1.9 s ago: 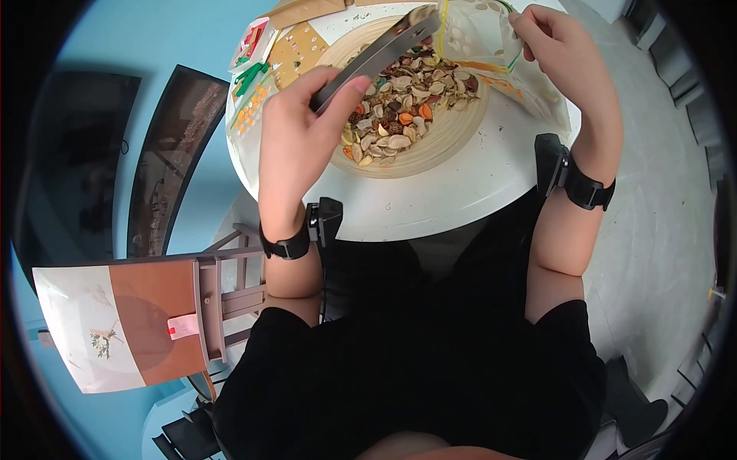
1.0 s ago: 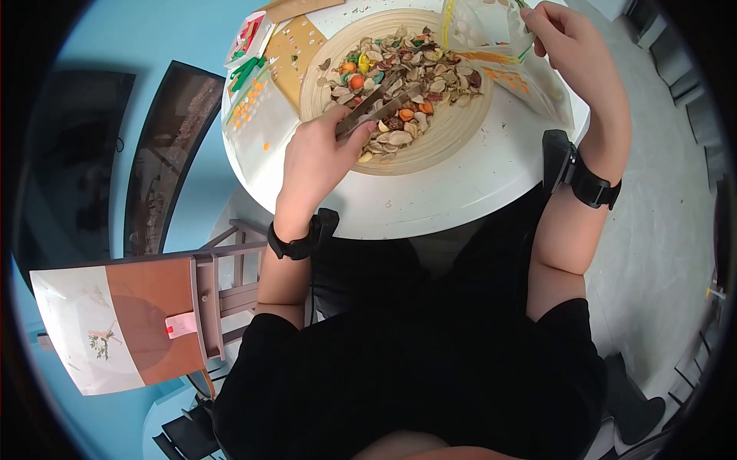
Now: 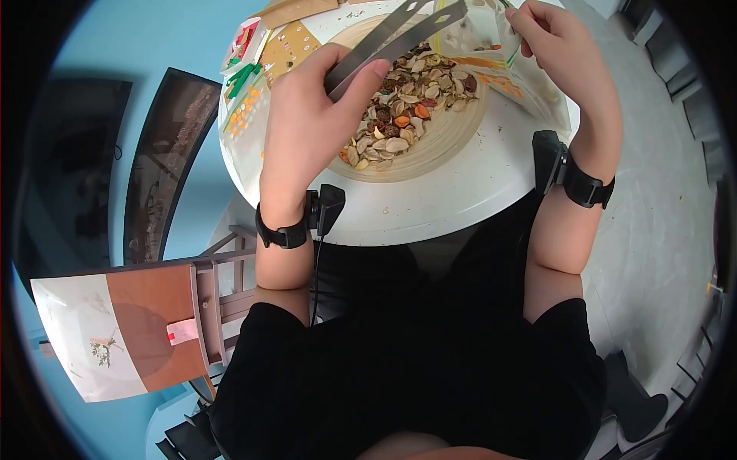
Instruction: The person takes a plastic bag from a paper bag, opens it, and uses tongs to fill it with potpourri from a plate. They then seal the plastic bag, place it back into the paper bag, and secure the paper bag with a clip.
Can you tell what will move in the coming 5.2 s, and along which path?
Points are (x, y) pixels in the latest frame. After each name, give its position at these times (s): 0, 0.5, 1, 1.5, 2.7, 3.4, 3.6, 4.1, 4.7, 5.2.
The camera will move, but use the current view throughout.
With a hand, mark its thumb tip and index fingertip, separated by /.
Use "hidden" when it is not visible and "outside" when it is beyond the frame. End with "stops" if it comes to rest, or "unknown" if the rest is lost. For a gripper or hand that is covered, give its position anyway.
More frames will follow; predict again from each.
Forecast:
metal tongs: (391, 44) (362, 78) (366, 95) (360, 57) (381, 91) (379, 47) (328, 81) (332, 134) (350, 115) (346, 45)
left hand: (379, 67)/(357, 77) (357, 93)/(339, 103) (358, 111)/(344, 116) (352, 82)/(336, 99) (372, 104)/(355, 113) (369, 70)/(347, 82) (319, 106)/(303, 122) (325, 151)/(311, 162) (341, 133)/(326, 143) (337, 70)/(321, 81)
right hand: (518, 12)/(526, 39) (526, 15)/(530, 41) (519, 11)/(526, 38) (514, 11)/(523, 38) (527, 6)/(534, 35) (520, 4)/(527, 31) (518, 5)/(526, 32) (506, 4)/(515, 30) stops

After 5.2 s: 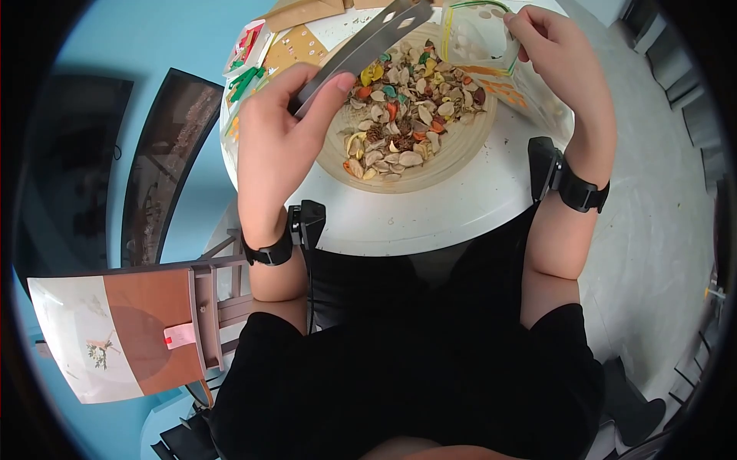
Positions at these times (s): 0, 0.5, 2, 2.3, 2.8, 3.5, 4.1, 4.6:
metal tongs: (359, 54) (381, 96) (385, 53) (347, 105) (355, 130) (346, 100) (362, 85) (369, 121)
left hand: (350, 80)/(333, 90) (374, 123)/(354, 127) (371, 79)/(350, 90) (343, 127)/(324, 136) (353, 155)/(330, 151) (337, 123)/(322, 133) (355, 112)/(337, 119) (363, 142)/(344, 143)
right hand: (516, 17)/(527, 45) (525, 19)/(531, 45) (510, 17)/(518, 44) (510, 16)/(517, 42) (502, 16)/(510, 43) (500, 15)/(510, 43) (508, 15)/(517, 43) (502, 16)/(511, 44)

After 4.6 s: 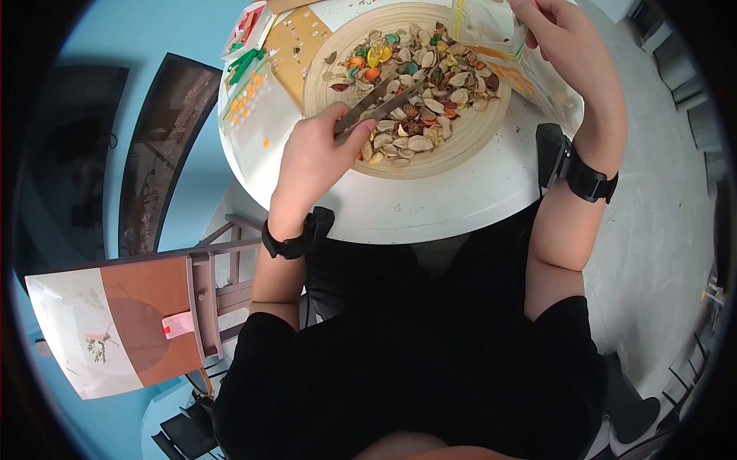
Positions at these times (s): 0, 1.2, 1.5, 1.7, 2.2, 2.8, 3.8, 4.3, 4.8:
metal tongs: (377, 102) (369, 40) (394, 72) (406, 81) (381, 94) (414, 38) (397, 104) (372, 52) (424, 49)
left hand: (371, 124)/(349, 125) (364, 64)/(346, 76) (386, 91)/(365, 95) (397, 98)/(374, 94) (371, 112)/(356, 114) (402, 62)/(373, 69) (389, 126)/(368, 120) (363, 77)/(344, 88) (413, 72)/(388, 76)

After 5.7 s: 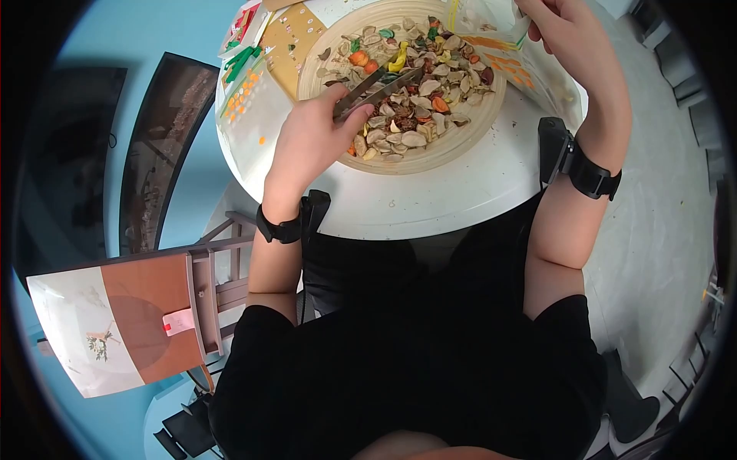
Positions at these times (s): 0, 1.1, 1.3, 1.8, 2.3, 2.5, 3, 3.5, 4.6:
metal tongs: (377, 92) (393, 20) (351, 37) (386, 82) (372, 85) (368, 84) (403, 21) (407, 46) (376, 16)
left hand: (369, 108)/(350, 104) (394, 39)/(368, 48) (351, 59)/(334, 73) (378, 101)/(354, 97) (363, 105)/(347, 110) (359, 102)/(343, 108) (392, 43)/(365, 52) (400, 60)/(375, 67) (380, 38)/(357, 43)
right hand: outside/(531, 23) outside/(537, 26) outside/(542, 26) outside/(541, 26) outside/(535, 25) outside/(535, 26) outside/(534, 26) outside/(547, 28) outside/(535, 24)

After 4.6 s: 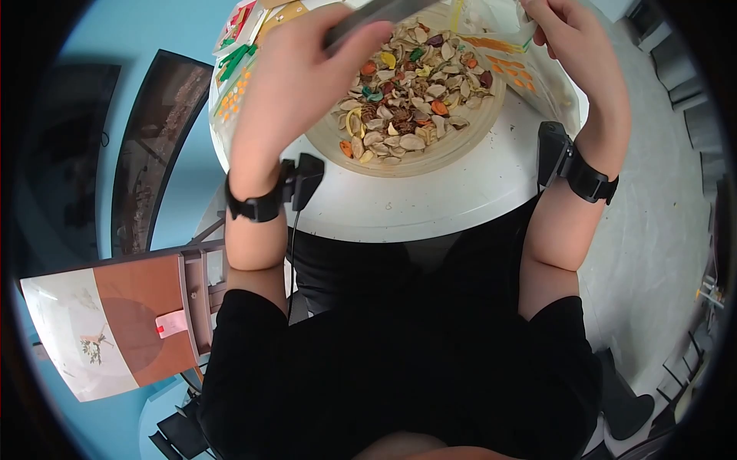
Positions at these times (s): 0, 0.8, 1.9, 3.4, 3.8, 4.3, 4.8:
metal tongs: (380, 15) (322, 60) (361, 67) (401, 74) (405, 79) (391, 19) (324, 79)
clear zip bag with orange dots: (518, 54) (550, 60) (528, 55) (532, 55) (531, 54) (529, 52) (538, 54)
left hand: (384, 38)/(358, 42) (319, 72)/(301, 92) (352, 83)/(334, 91) (389, 93)/(370, 89) (392, 94)/(374, 95) (378, 46)/(354, 54) (322, 100)/(302, 108)
right hand: outside/(538, 29) (609, 8)/(603, 25) outside/(549, 8) outside/(551, 6) outside/(547, 1) outside/(553, 10) outside/(560, 11)

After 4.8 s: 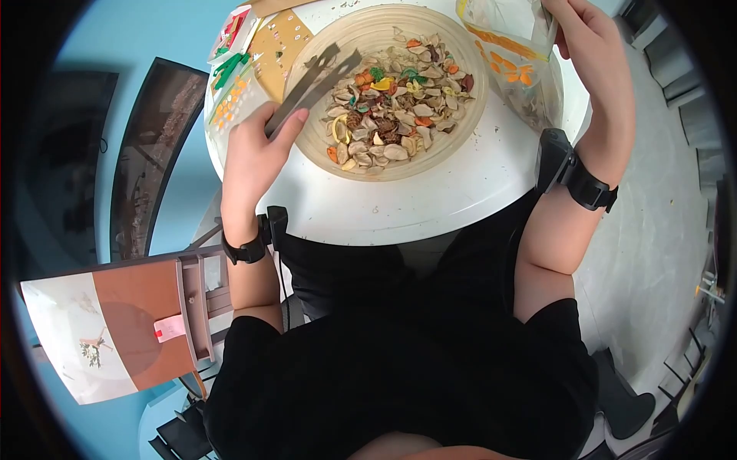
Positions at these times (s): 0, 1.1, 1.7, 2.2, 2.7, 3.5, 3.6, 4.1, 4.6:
metal tongs: (311, 90) hidden (297, 119) stops
clear zip bag with orange dots: (516, 58) (334, 365) (270, 330) (262, 237) (267, 226) (271, 269) (273, 268) (264, 280) (268, 280)
left hand: (307, 110)/(289, 119) (229, 327)/(241, 306) (200, 296)/(211, 298) (190, 199)/(202, 201) (192, 210)/(204, 215) (245, 243)/(240, 238) (249, 239)/(246, 233) (230, 262)/(230, 257) (224, 253)/(237, 247)
right hand: outside/(537, 12) (327, 365)/(367, 341) (337, 327)/(362, 318) (272, 228)/(281, 205) (289, 168)/(314, 162) (279, 238)/(297, 222) (279, 239)/(299, 224) (266, 265)/(278, 244) (248, 270)/(269, 257)

